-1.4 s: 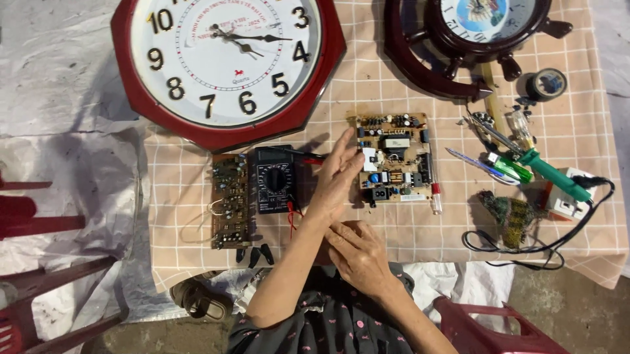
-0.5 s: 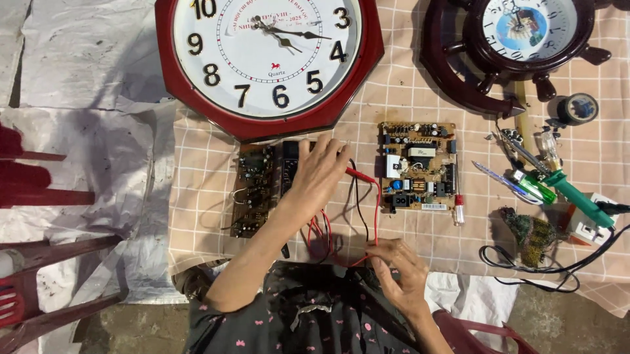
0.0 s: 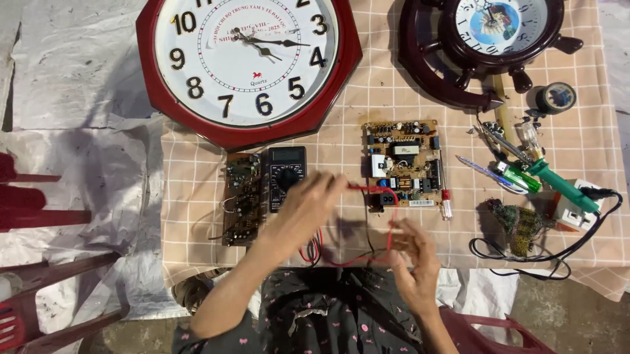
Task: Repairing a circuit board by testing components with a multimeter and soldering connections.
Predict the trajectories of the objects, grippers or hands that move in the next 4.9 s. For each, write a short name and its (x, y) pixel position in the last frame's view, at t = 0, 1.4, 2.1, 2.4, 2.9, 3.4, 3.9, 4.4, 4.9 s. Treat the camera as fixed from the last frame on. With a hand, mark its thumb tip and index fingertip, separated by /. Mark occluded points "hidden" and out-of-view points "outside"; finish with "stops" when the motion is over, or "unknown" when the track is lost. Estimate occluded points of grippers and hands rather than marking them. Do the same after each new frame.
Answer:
red and black test probes: (349, 186) (410, 285) (413, 262) (405, 259) (386, 243) (400, 257) (475, 178) (464, 168) (471, 185)
left hand: (319, 203)/(339, 185) (401, 293)/(414, 282) (387, 269)/(388, 253) (391, 264)/(389, 251) (372, 242)/(372, 236) (386, 254)/(386, 246) (361, 177)/(355, 158) (365, 178)/(358, 156) (361, 200)/(355, 176)
right hand: (395, 248)/(407, 221) (407, 281)/(388, 260) (442, 252)/(421, 250) (425, 249)/(410, 251) (413, 305)/(395, 314) (412, 259)/(404, 247) (486, 180)/(475, 172) (471, 169)/(455, 168) (478, 189)/(463, 202)

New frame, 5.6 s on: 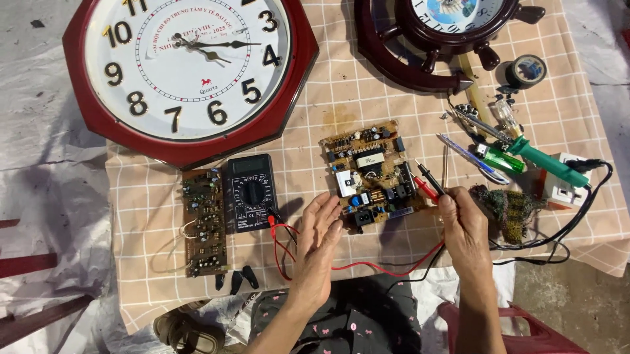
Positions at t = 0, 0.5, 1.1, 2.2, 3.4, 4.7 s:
red and black test probes: (434, 191) (426, 216) (372, 229) (401, 269) (426, 200) (416, 194)
left hand: (338, 224)/(328, 196) (337, 231)/(327, 203) (353, 230)/(350, 223) (372, 260)/(373, 256) (253, 205)/(248, 196) (225, 206)/(222, 202)
right hand: (445, 199)/(439, 211) (437, 226)/(421, 229) (457, 256)/(448, 250) (414, 268)/(411, 256) (434, 197)/(432, 194) (418, 187)/(419, 188)

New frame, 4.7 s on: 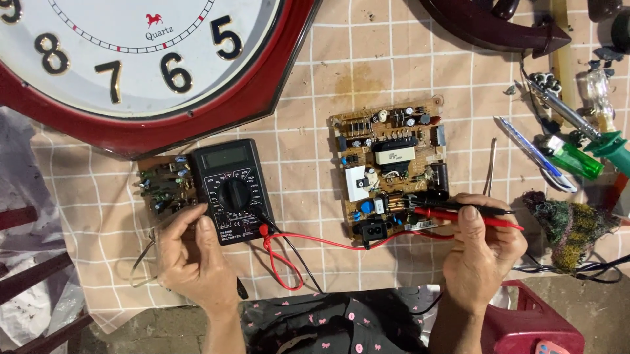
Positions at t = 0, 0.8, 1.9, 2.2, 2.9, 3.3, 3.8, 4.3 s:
red and black test probes: (462, 211) (461, 212) (461, 211) (465, 203) (483, 196) (495, 214) (473, 210) (468, 207)
black digital multimeter: (233, 191) (241, 194) stops
left hand: (201, 217)/(197, 210) (223, 198)/(210, 178) (225, 206)/(222, 188) stops
right hand: (467, 206)/(465, 202) (478, 215)/(501, 219) (473, 208)/(477, 209) (481, 206)/(499, 222) (499, 200)/(519, 217) (511, 217)/(527, 240) (487, 208)/(491, 205) (479, 202)/(479, 205)

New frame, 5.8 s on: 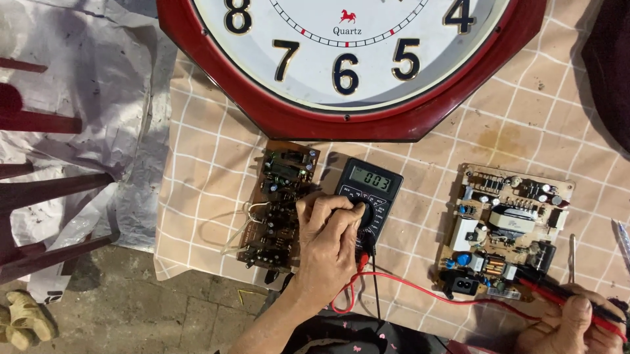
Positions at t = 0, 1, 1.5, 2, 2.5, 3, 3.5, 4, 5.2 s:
black digital multimeter: (364, 205) (365, 207) (363, 212) (360, 214) (359, 217) (360, 217) (381, 237) stops
left hand: (351, 217)/(363, 214) (352, 219)/(362, 210) (359, 225)/(353, 206) (370, 225)/(354, 217) (324, 222)/(330, 212) (319, 216)/(327, 206) (332, 237)/(342, 228) (333, 238)/(341, 229) (337, 236)/(344, 230)
right hand: (583, 289)/(574, 303) (583, 290)/(603, 293) (582, 289)/(572, 311) (581, 297)/(581, 314) (579, 294)/(577, 313) (581, 295)/(578, 309) (576, 303)/(582, 328) (579, 310)/(585, 343) (577, 305)/(581, 334)

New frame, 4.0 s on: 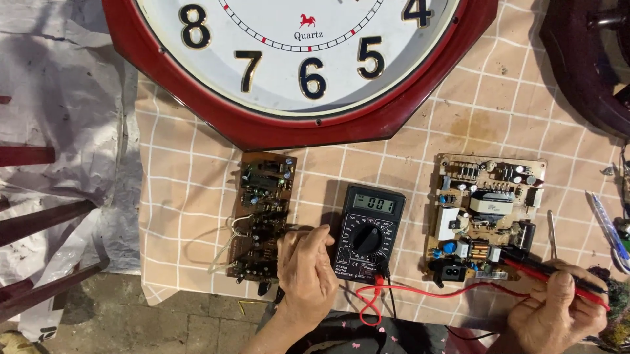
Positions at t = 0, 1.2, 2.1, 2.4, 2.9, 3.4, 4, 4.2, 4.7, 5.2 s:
left hand: (319, 241)/(327, 231) (324, 238)/(330, 232) (377, 241)/(361, 230) (382, 237)/(366, 230) (376, 231)/(372, 232) (375, 230)/(373, 229) (378, 234)/(374, 228) (366, 242)/(354, 229) (312, 270)/(313, 258) (314, 269)/(314, 259)
right hand: (565, 279)/(574, 310) (563, 275)/(569, 302) (558, 274)/(567, 303) (560, 275)/(567, 303) (559, 278)/(567, 310) (556, 277)/(564, 307) (556, 274)/(569, 296) (557, 272)/(565, 294) stops

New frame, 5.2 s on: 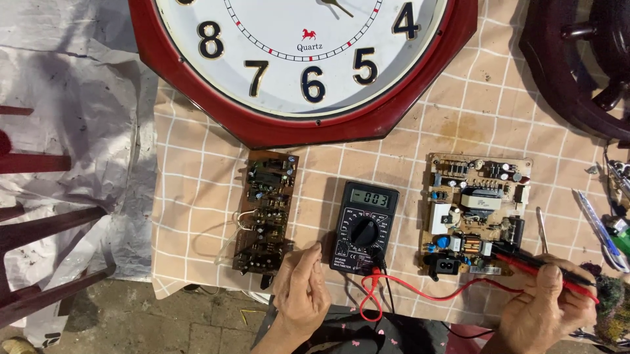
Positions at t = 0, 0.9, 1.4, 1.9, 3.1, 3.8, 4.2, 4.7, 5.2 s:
black digital multimeter: (364, 229) (364, 229) (364, 229) (364, 229) (364, 229) (364, 229) (364, 229) (361, 231) (367, 248)
left hand: (314, 259)/(314, 248) (314, 261)/(314, 246) (312, 260)/(316, 247) (317, 264)/(320, 248) (333, 257)/(320, 236) (373, 278)/(314, 231) (352, 276)/(326, 198) (344, 293)/(376, 208) (353, 294)/(401, 300)
right hand: (552, 268)/(559, 293) (551, 271)/(565, 288) (551, 270)/(567, 290) (549, 267)/(567, 279) (547, 270)/(556, 290) (547, 268)/(558, 290) (547, 264)/(537, 275) (552, 269)/(543, 272) (555, 269)/(545, 272)

